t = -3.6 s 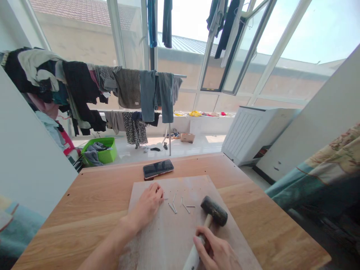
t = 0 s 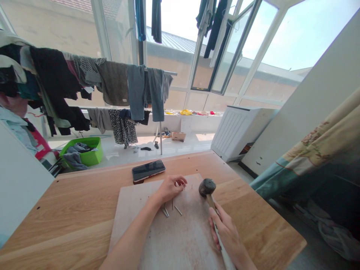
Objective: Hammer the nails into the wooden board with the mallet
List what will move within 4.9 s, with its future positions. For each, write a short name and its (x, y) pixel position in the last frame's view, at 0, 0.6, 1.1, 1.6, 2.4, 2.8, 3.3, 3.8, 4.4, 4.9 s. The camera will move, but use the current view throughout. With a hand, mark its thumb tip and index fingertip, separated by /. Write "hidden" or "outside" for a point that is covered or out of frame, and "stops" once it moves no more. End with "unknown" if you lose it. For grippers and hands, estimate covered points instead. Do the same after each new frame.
black rubber mallet: (212, 204) (201, 197) (198, 200) (207, 218) (207, 217) (196, 200) (189, 201) (205, 210) (199, 208) (187, 201)
steel nail: (173, 204) (173, 204) (173, 204) (174, 197) (175, 188) (176, 188) (175, 189) (177, 189) (177, 189) hidden
steel nail: (178, 211) (178, 211) (178, 211) (178, 211) (178, 211) (178, 211) (178, 211) (173, 200) (168, 189) (168, 189)
left hand: (184, 186)/(187, 186) (184, 189)/(188, 181) (184, 190)/(187, 181) (171, 204)/(177, 200) (176, 190)/(179, 190) (176, 190)/(179, 187) (174, 192)/(178, 184) (188, 214)/(188, 215) (169, 190)/(171, 190) (168, 193)/(172, 188)
right hand: (206, 208)/(204, 205) (199, 201)/(195, 201) (195, 205)/(191, 205) (210, 226)/(208, 218) (208, 226)/(204, 218) (193, 206)/(189, 206) (186, 207)/(183, 206) (202, 217)/(198, 214) (195, 213)/(192, 214) (183, 204)/(181, 202)

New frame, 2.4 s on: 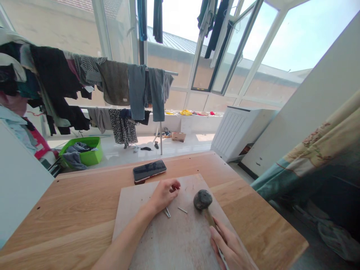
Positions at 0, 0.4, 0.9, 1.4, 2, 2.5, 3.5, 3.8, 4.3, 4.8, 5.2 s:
black rubber mallet: (209, 218) (198, 201) (191, 202) (207, 211) (201, 209) (189, 202) (192, 203) (193, 203) (191, 203) (190, 204) (182, 201)
steel nail: (183, 210) (183, 210) (183, 210) (176, 200) (170, 190) stops
steel nail: hidden hidden hidden (169, 200) (169, 200) (169, 200) (170, 200) (167, 196) (163, 188) (164, 191) (163, 190)
left hand: (177, 191)/(181, 190) (178, 190)/(181, 188) (176, 192)/(180, 185) (190, 215)/(190, 216) (170, 191)/(173, 191) (169, 193)/(173, 189) (164, 203)/(169, 184) (150, 200)/(156, 201) (160, 194)/(166, 191) (161, 195)/(165, 195) (163, 194)/(166, 191)
right hand: (210, 227)/(206, 219) (196, 206)/(191, 207) (188, 208)/(185, 207) (204, 218)/(200, 215) (198, 214)/(195, 215) (186, 205)/(183, 203) (190, 206)/(186, 203) (190, 208)/(187, 205) (189, 208)/(186, 203) (187, 209)/(183, 205) (179, 207)/(176, 205)

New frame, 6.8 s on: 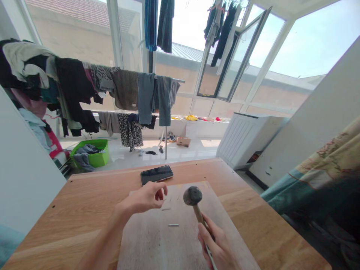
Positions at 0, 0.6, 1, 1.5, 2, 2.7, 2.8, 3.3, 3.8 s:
black rubber mallet: (199, 214) (193, 214) (192, 214) (193, 214) (191, 214) (175, 213) (176, 212) (187, 210) (200, 208)
left hand: (159, 205)/(166, 200) (160, 201)/(163, 201) (161, 197)/(160, 192) (156, 199)/(161, 204) (163, 202)/(169, 199) (162, 202)/(164, 200) (161, 202)/(164, 200) (161, 206)/(159, 195) (166, 218)/(172, 220)
right hand: (197, 220)/(192, 216) (191, 219)/(187, 215) (190, 220)/(186, 216) (190, 220)/(187, 215) (189, 221)/(185, 214) (171, 219)/(168, 215) (171, 218)/(168, 214) (185, 215)/(179, 211) (199, 214)/(192, 210)

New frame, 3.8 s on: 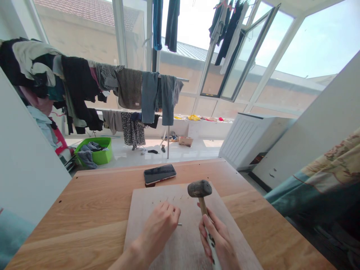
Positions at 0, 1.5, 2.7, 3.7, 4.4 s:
black rubber mallet: (204, 208) (201, 210) (176, 210) (192, 213) (169, 211)
steel nail: (179, 224) (179, 224) (179, 224) (152, 197) (153, 198)
left hand: (169, 216)/(175, 218) (159, 200)/(164, 200) (160, 201)/(164, 192) (152, 197)/(155, 197) (153, 201)/(156, 200)
right hand: (204, 213)/(195, 209) (200, 215)/(192, 208) (172, 216)/(168, 215) (191, 219)/(184, 213) (166, 216)/(161, 212)

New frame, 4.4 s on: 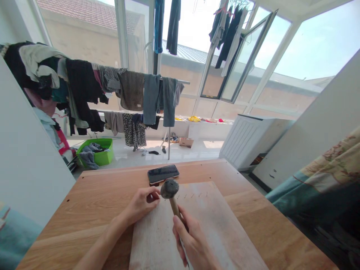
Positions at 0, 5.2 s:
black rubber mallet: (175, 208) (212, 230)
left hand: (158, 200)/(161, 199) (172, 197)/(173, 196)
right hand: (173, 213)/(167, 210) (182, 197)/(182, 194)

